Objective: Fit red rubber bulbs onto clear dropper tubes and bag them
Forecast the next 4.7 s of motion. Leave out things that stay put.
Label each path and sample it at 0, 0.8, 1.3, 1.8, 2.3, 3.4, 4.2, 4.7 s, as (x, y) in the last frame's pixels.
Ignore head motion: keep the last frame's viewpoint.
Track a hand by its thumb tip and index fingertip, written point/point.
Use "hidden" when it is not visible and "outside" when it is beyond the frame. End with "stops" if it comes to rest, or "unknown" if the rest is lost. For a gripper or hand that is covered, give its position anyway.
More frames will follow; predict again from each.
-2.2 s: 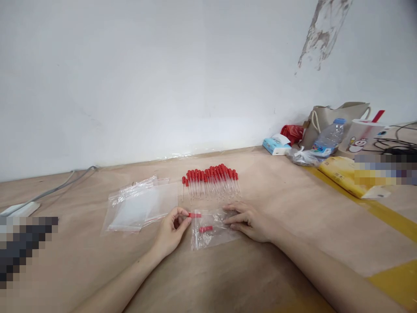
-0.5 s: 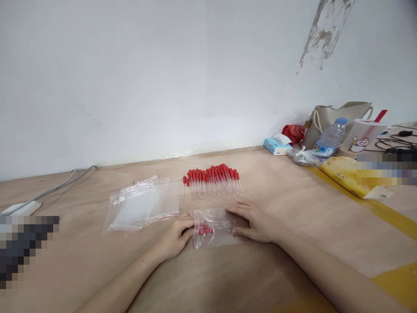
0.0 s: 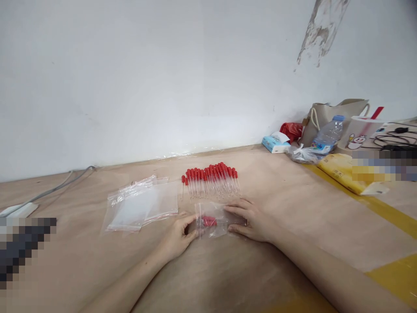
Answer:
clear dropper with red bulb: (183, 186) (185, 183) (180, 195) (173, 211) (193, 216) (215, 214) stops
clear dropper with red bulb: hidden hidden hidden hidden hidden (188, 187) (185, 189) (168, 213)
left hand: (202, 228)/(206, 216) (193, 170)/(191, 168) unknown
right hand: (231, 230)/(223, 210) (231, 238)/(218, 221) (231, 234)/(219, 220) (230, 228)/(218, 220) (231, 229)/(219, 218) (232, 223)/(223, 213) (231, 228)/(220, 216) (231, 228)/(220, 215)

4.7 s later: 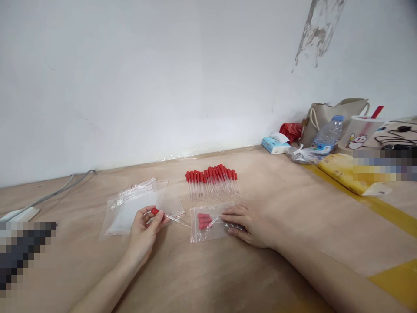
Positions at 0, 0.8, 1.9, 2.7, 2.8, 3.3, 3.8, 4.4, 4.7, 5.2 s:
clear dropper with red bulb: (213, 216) (213, 216) (210, 217) (205, 220) stops
clear dropper with red bulb: (167, 217) (191, 232) (209, 234) stops
clear dropper with red bulb: hidden hidden hidden hidden hidden (188, 186) (189, 184) (172, 192) (156, 215) (174, 214)
left hand: (163, 211)/(156, 207) (181, 237)/(177, 234) (196, 237)/(193, 237) (181, 232)/(180, 236) (181, 231)/(181, 237) (173, 206)/(172, 203) (189, 168)/(189, 169) (165, 179)/(164, 180) (146, 207)/(146, 206) (165, 212)/(162, 209)

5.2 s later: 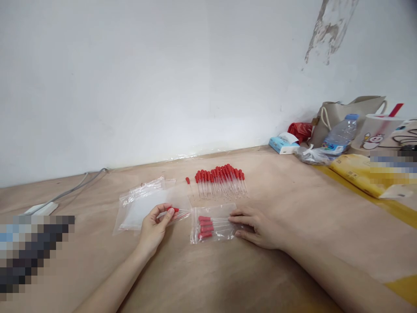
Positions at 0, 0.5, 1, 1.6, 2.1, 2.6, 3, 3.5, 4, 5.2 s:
clear zip bag: (214, 223) (215, 226) (218, 225) (222, 232) (221, 226) (221, 228) (221, 226) (221, 226) (221, 227) (238, 226)
clear dropper with red bulb: (184, 211) (207, 218) (214, 216) (217, 223) (217, 215) (216, 216) (215, 218) (219, 217) (219, 219) hidden
left hand: (175, 209)/(171, 207) (196, 219)/(195, 214) (196, 217)/(204, 214) (201, 226)/(204, 226) (202, 222)/(203, 219) (205, 217)/(205, 222) (200, 221)/(199, 216) (199, 225)/(204, 218) (204, 240)/(200, 244) (187, 215)/(184, 205)
right hand: (239, 234)/(229, 220) (240, 237)/(228, 225) (243, 239)/(230, 227) (243, 233)/(239, 229) (242, 235)/(238, 232) (241, 234)/(239, 234) (242, 234)/(234, 217) (242, 238)/(232, 216) (242, 238)/(232, 216) (248, 258)/(229, 245)

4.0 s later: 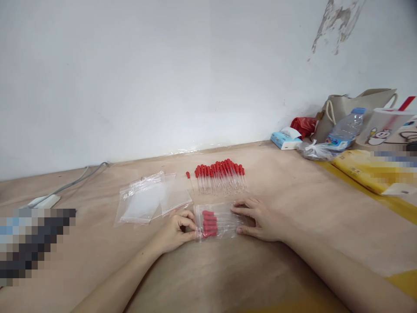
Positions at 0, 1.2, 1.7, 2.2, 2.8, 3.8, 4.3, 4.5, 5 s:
clear zip bag: (219, 221) (237, 220) (262, 181) (260, 175) stops
clear zip bag: (176, 195) (174, 194) (173, 203) (236, 237) (230, 217) (228, 215) (228, 212) (227, 214) (220, 217)
clear dropper with red bulb: (191, 182) (191, 182) (191, 182) (191, 182) hidden (194, 208) (201, 214) (203, 215) (210, 220)
left hand: (202, 233)/(199, 237) (186, 209)/(183, 199) (180, 223)/(184, 229) unknown
right hand: (240, 232)/(231, 211) (245, 251)/(226, 239) (277, 197)/(261, 192) (248, 208)/(240, 199) (226, 230)/(215, 218) (222, 227)/(213, 212) (231, 229)/(222, 212) (235, 227)/(225, 205) (223, 230)/(215, 209)

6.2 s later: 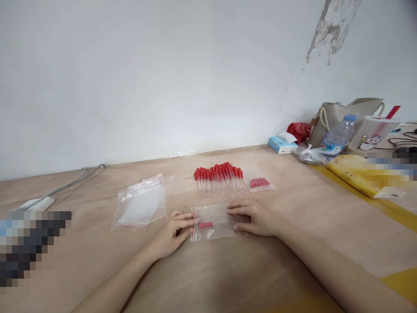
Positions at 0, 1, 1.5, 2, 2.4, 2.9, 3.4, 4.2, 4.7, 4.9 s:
clear dropper with red bulb: (216, 224) (211, 219) stops
clear dropper with red bulb: (197, 183) (196, 181) (167, 210) (185, 213) (205, 216) (210, 213) stops
clear dropper with red bulb: hidden hidden hidden hidden hidden hidden (197, 182) (197, 181) (163, 210) (169, 211)
left hand: (192, 229)/(201, 223) (200, 165)/(195, 168) (157, 202)/(154, 200) (175, 213)/(171, 209) (192, 216)/(189, 209) (195, 221)/(192, 221) (187, 211)/(186, 211) (197, 162)/(197, 163) (153, 200)/(150, 200) (159, 205)/(156, 205)

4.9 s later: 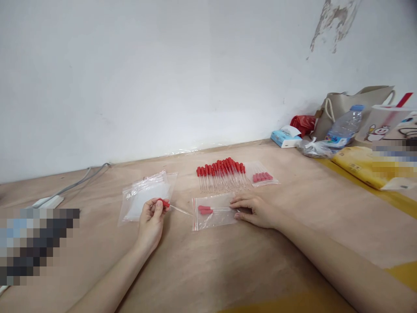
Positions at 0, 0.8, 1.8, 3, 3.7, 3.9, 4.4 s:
clear dropper with red bulb: (173, 207) (201, 218) (214, 217) stops
clear dropper with red bulb: hidden hidden (200, 179) (200, 178) (167, 206) (172, 204) (165, 203)
left hand: (163, 201)/(161, 201) (188, 221)/(187, 219) (199, 220)/(196, 216) (200, 163)/(200, 162) (158, 197)/(155, 196) (162, 199)/(159, 198) (155, 201)/(152, 199)

